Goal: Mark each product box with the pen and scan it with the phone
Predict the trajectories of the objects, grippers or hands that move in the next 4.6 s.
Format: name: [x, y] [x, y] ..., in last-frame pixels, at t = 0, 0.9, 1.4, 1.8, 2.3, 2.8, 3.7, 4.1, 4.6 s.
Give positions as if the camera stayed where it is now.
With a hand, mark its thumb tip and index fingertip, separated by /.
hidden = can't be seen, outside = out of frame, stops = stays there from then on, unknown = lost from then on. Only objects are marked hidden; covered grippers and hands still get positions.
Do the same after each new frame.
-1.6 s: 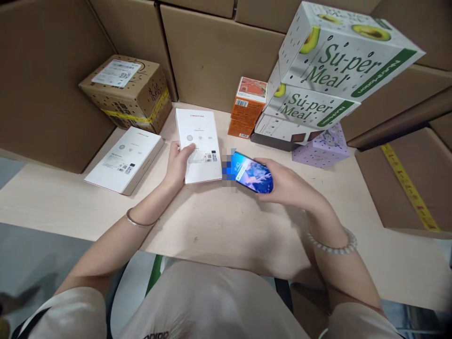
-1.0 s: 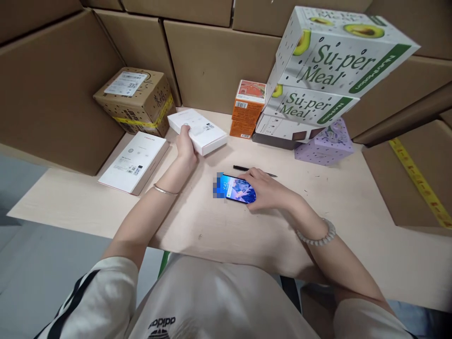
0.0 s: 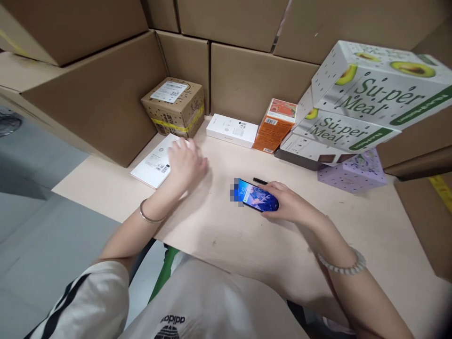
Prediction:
black smartphone: [256, 197] [277, 209] stops
white power bank box: [158, 162] [259, 194] [259, 190] [259, 180] [260, 181] [279, 203] [265, 178] [255, 208] [246, 189]
black pen: [264, 183] hidden hidden hidden hidden hidden hidden hidden [285, 184]
left hand: [210, 161]/[200, 147] [268, 209]/[256, 165] [260, 190]/[254, 182] [238, 170]/[271, 190] [260, 189]/[256, 179] [247, 200]/[249, 180] [247, 192]/[236, 160] [258, 203]/[255, 191] [248, 172]/[242, 175]
right hand: [262, 211]/[253, 186] [272, 180]/[277, 178] [263, 185]/[267, 179] [272, 177]/[261, 178] [258, 193]/[268, 179] [268, 195]/[264, 182] [281, 184]/[290, 170] [286, 173]/[279, 172] [295, 187]/[289, 189]

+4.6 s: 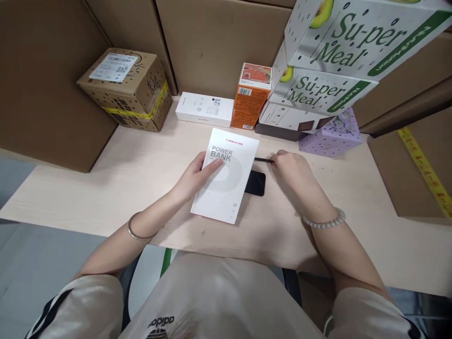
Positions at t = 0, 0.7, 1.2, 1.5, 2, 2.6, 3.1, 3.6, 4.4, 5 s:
black smartphone: [254, 184] [254, 184] [254, 184] [254, 184] [254, 184] [254, 184] [248, 180] [265, 138] [258, 174] [260, 176]
white power bank box: [225, 175] [234, 194] [235, 194] [235, 193] [236, 184] [221, 169] [217, 166] [211, 160] [219, 165] [219, 164]
black pen: [267, 161] [321, 169] [313, 173] [314, 172] [300, 116] [259, 158] [256, 157] stops
left hand: [224, 156]/[220, 160] [239, 174]/[229, 176] [242, 183]/[227, 176] [242, 183]/[227, 176] [236, 178]/[224, 168] [218, 158]/[209, 155] [215, 155]/[206, 153] [209, 149]/[198, 148] [224, 156]/[212, 152] unknown
right hand: [277, 163]/[271, 166] [246, 182]/[265, 183] [243, 173]/[260, 182] [246, 173]/[261, 182] [282, 144]/[300, 171] [261, 162]/[270, 165] [245, 194]/[240, 172] [254, 162]/[276, 132] [249, 200]/[268, 151] [248, 201]/[267, 154]

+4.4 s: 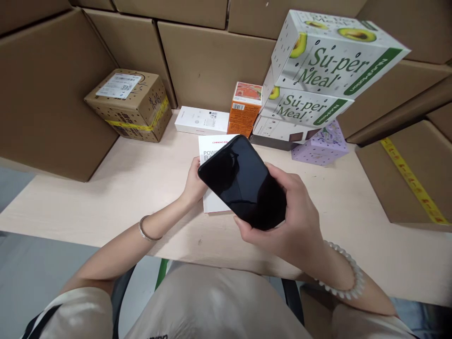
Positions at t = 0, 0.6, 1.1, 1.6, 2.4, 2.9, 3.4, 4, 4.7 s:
black smartphone: [242, 182] [246, 184] [243, 179] [245, 174] [235, 196] [232, 194] [230, 195] [221, 196] [223, 196]
white power bank box: [215, 173] [216, 173] [217, 173] [216, 173] [198, 137] [190, 121] [202, 113] stops
right hand: [243, 207]/[257, 162] [243, 208]/[256, 164] [244, 205]/[256, 166] [244, 202]/[257, 161] [247, 208]/[232, 186] [244, 207]/[230, 186] [242, 206]/[227, 185] stops

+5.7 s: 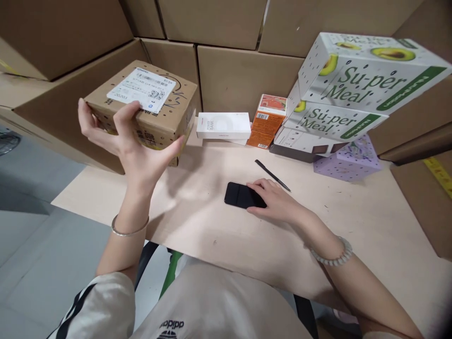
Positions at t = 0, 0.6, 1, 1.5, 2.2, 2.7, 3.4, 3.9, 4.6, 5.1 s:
black smartphone: [246, 196] [249, 196] [256, 202] stops
small cardboard box with yellow tape: [143, 108] [188, 125] [205, 123] [250, 159] [252, 145] [251, 147] [269, 177] [260, 176] [267, 154] [264, 146]
left hand: [185, 142]/[150, 108] [207, 145]/[181, 117] [222, 180]/[196, 133] [222, 184]/[216, 140] [226, 195]/[209, 140] [199, 136]/[219, 142] [223, 186]/[232, 148] unknown
right hand: [249, 207]/[244, 187] [249, 208]/[244, 187] [287, 157]/[260, 169] [285, 162]/[263, 157] [319, 147]/[274, 155] [271, 185]/[280, 143] [287, 179]/[307, 143] [260, 208]/[297, 153] [275, 178]/[287, 141] [259, 185]/[285, 150]

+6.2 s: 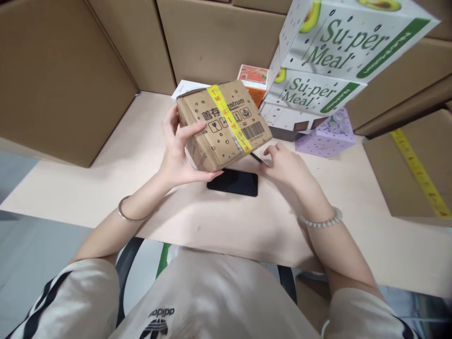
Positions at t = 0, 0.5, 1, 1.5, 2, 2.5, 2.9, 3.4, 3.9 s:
black pen: [261, 161] [275, 161] [339, 163] [311, 161] [312, 159] [307, 162] [340, 187] [254, 168] [240, 163]
small cardboard box with yellow tape: [224, 126] [231, 137] [243, 143] [241, 142] [242, 142] [240, 141] [229, 126] [209, 112] [212, 115]
left hand: [215, 177]/[208, 116] [223, 191]/[219, 139] [231, 200]/[231, 146] [230, 199]/[229, 147] [229, 201]/[229, 150] [230, 202]/[229, 151] [215, 186]/[203, 128] [207, 173]/[189, 123] [206, 174]/[191, 127]

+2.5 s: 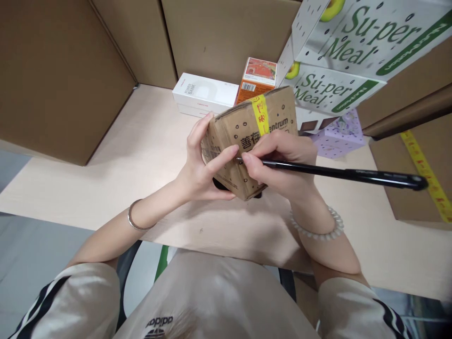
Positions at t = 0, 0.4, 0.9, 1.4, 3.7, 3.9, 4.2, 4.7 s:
black smartphone: [237, 190] [237, 190] [237, 190] [238, 181] hidden [252, 226] [238, 193] [231, 184]
black pen: [335, 172] [361, 197] [258, 169] [245, 163] stops
small cardboard box with yellow tape: [249, 141] [236, 125] [215, 109] [217, 112] hidden [224, 121] [189, 96] [166, 50]
left hand: [236, 206]/[237, 152] [219, 188]/[208, 126] [211, 174]/[193, 121] [209, 175]/[194, 125] unknown
right hand: [242, 156]/[254, 169] [299, 172]/[308, 176] [284, 167]/[276, 172] [242, 189]/[240, 168] [251, 212]/[264, 165] [253, 227]/[235, 188] [251, 206]/[230, 179] [244, 199]/[229, 176]

